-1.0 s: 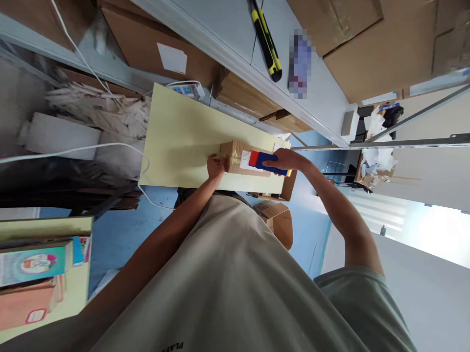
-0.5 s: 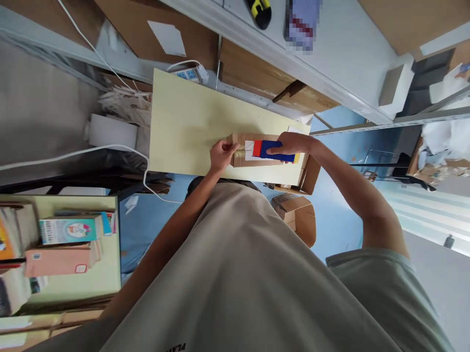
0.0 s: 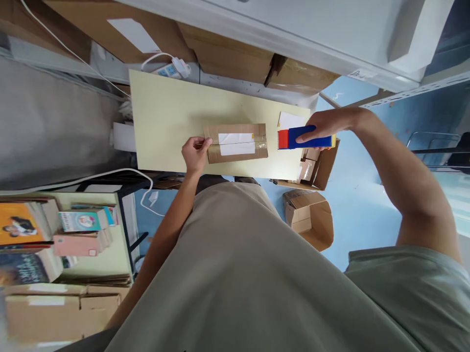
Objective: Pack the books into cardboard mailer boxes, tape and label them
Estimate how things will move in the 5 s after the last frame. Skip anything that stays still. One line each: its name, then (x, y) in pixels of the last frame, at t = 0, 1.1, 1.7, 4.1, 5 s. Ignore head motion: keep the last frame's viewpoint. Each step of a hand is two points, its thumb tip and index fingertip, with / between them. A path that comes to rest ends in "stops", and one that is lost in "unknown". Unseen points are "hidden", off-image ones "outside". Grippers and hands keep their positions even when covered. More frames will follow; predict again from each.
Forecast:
orange and blue tape dispenser: (305, 138) (274, 148) (339, 42) (244, 150) (243, 195)
left hand: (211, 136)/(204, 141) (198, 136)/(199, 140) (315, 77)/(325, 47) (193, 150)/(186, 147) (223, 202)/(227, 192)
right hand: (291, 128)/(313, 142) (263, 152)/(266, 152) (318, 55)/(328, 54) (239, 153)/(240, 152) (235, 208)/(243, 197)

